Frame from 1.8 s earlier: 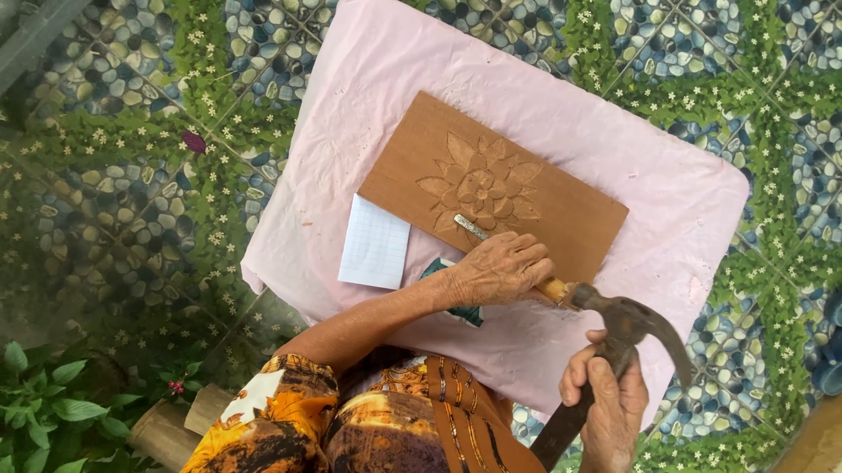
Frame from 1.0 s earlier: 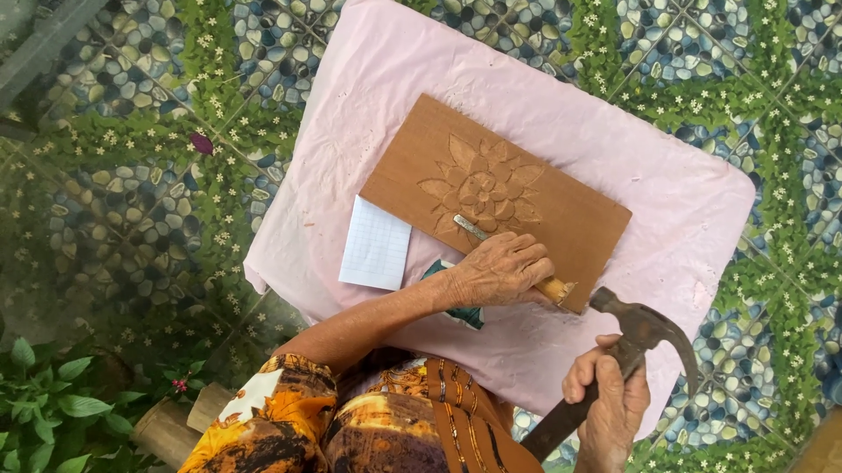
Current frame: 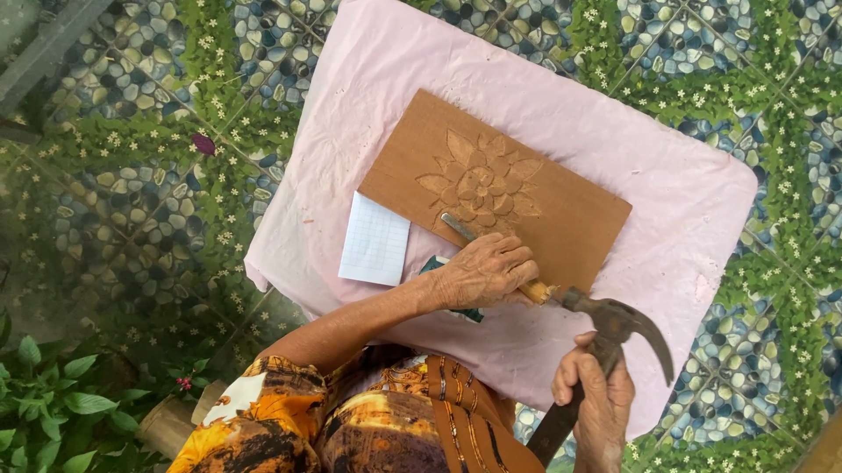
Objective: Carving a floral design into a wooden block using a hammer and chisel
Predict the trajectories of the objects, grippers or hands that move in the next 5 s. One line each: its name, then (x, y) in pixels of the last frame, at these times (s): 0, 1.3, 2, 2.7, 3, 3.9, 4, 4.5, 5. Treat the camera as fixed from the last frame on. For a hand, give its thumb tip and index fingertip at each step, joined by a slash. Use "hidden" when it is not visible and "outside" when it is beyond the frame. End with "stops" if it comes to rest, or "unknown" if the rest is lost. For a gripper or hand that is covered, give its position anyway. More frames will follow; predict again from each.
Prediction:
claw hammer with dark handle: (599, 356) (631, 384) (620, 385) (619, 401) (612, 395) (591, 374) (595, 376) (638, 400) (630, 399)
chisel with wooden handle: (496, 256) (521, 273) (515, 270) (521, 288) (522, 286) (512, 269) (512, 267) (555, 281) (549, 275)
left hand: (531, 302)/(525, 274) (557, 325)/(549, 293) (550, 324)/(541, 293) (552, 346)/(546, 311) (552, 346)/(548, 308) (545, 321)/(542, 289) (545, 322)/(541, 289) (591, 341)/(586, 304) (585, 326)/(579, 295)
right hand: (584, 358)/(579, 338) (614, 381)/(612, 363) (599, 385)/(599, 368) (593, 398)/(592, 380) (593, 396)/(588, 380) (570, 375)/(568, 361) (576, 378)/(572, 367) (615, 394)/(617, 380) (607, 396)/(607, 383)

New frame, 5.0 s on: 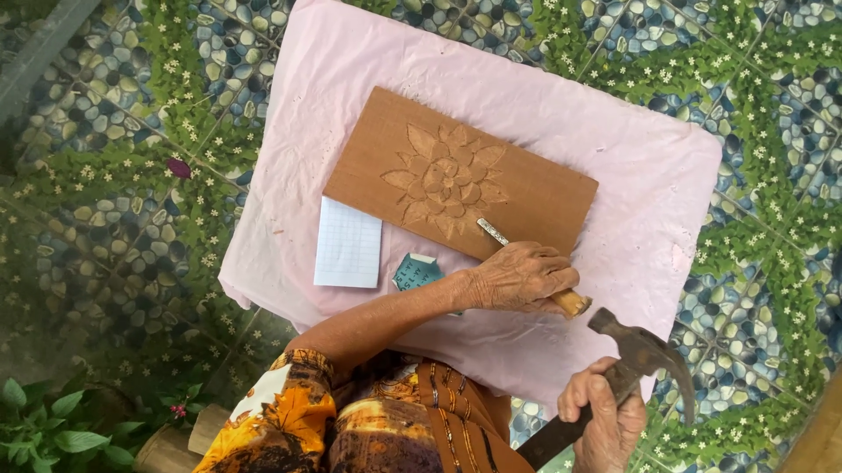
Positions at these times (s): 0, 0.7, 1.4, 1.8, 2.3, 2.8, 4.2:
claw hammer with dark handle: (618, 381) (618, 385) (607, 367) (637, 370) (599, 361) (595, 335) (559, 279)
chisel with wooden handle: (530, 265) (521, 259) (514, 254) (523, 268) (408, 186) (446, 133) (494, 127)
left hand: (569, 312)/(560, 283) (562, 296)/(552, 277) (557, 285)/(548, 270) (566, 321)/(555, 291) (463, 202)/(451, 167) (460, 112)/(480, 95) (515, 85)/(524, 97)
right hand: (596, 380)/(596, 366) (597, 381)/(596, 369) (588, 365)/(587, 351) (628, 369)/(622, 354) (576, 348)/(602, 332) (586, 328)/(582, 312) (563, 254)/(543, 242)

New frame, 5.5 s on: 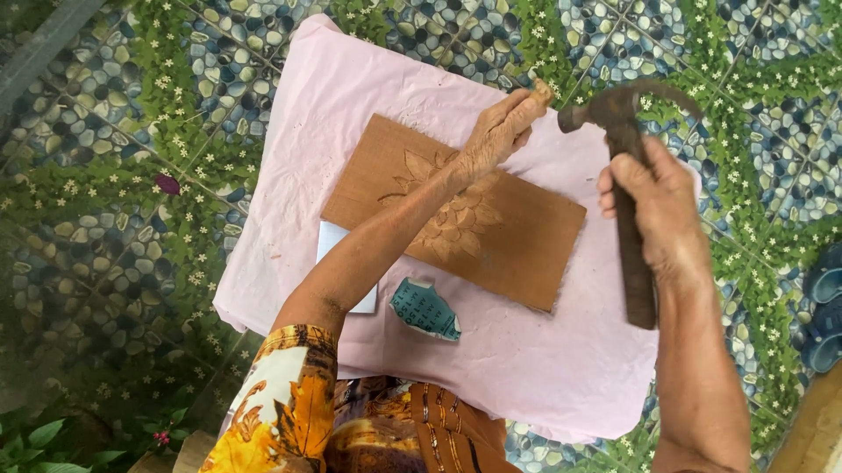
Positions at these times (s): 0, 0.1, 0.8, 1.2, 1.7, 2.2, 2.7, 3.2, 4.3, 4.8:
claw hammer with dark handle: (629, 171) (642, 142) (649, 102) (627, 110) (629, 100) (601, 104) (604, 105) (605, 103) (615, 173) (646, 206)
chisel with wooden handle: (500, 138) (503, 140) (501, 139) (496, 136) (491, 142) (486, 146) (483, 145) (482, 143) (495, 155) (503, 177)
left hand: (535, 103)/(546, 112) (535, 106)/(549, 114) (530, 103)/(544, 102) (520, 100)/(531, 98) (515, 99)/(525, 108) (505, 101)/(515, 108) (501, 100)/(513, 108) (495, 100)/(510, 108) (521, 119)/(533, 139) (537, 154)/(541, 179)
right hand: (618, 159)/(616, 136) (638, 124)/(630, 113) (636, 54)/(626, 41) (610, 81)/(599, 67) (612, 54)/(601, 46) (586, 84)/(576, 83) (589, 69)/(578, 64) (588, 74)/(579, 58) (607, 153)/(601, 138) (645, 192)/(645, 174)

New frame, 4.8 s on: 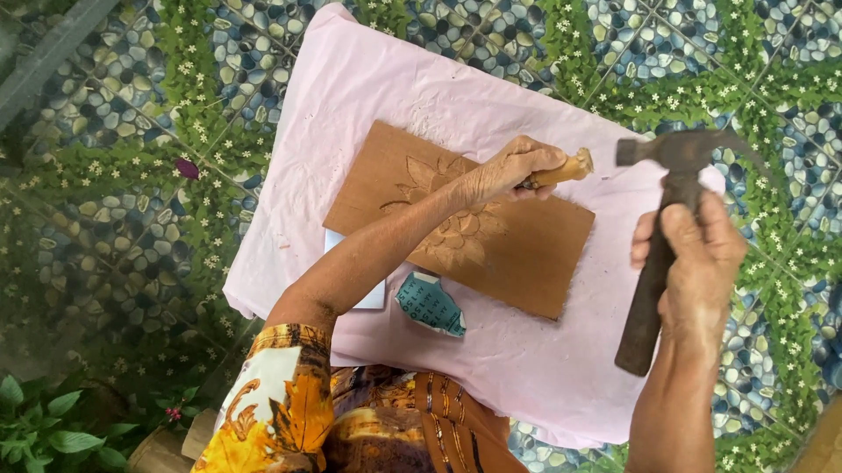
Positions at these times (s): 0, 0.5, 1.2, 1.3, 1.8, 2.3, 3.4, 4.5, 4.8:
claw hammer with dark handle: (672, 217) (633, 289) (634, 330) (614, 331) (610, 342) (614, 360) (585, 342) stops
chisel with wooden handle: (524, 180) (521, 210) (515, 230) (514, 231) (510, 239) (504, 243) (500, 241) stops
left hand: (560, 158)/(563, 183) (557, 229)/(553, 221) (557, 253)/(537, 247) (560, 256)/(536, 248) (543, 266)/(537, 259) (532, 268)/(530, 264) (538, 270)/(526, 264) (530, 268)/(522, 262) (545, 266)/(524, 259)
right hand: (672, 203)/(672, 184) (636, 278)/(628, 252) (638, 328)/(642, 304) (611, 328)/(620, 306) (605, 345)/(607, 321) (598, 365)/(605, 344) (571, 348)/(580, 329) (560, 349)/(572, 329) (562, 350)/(572, 333)

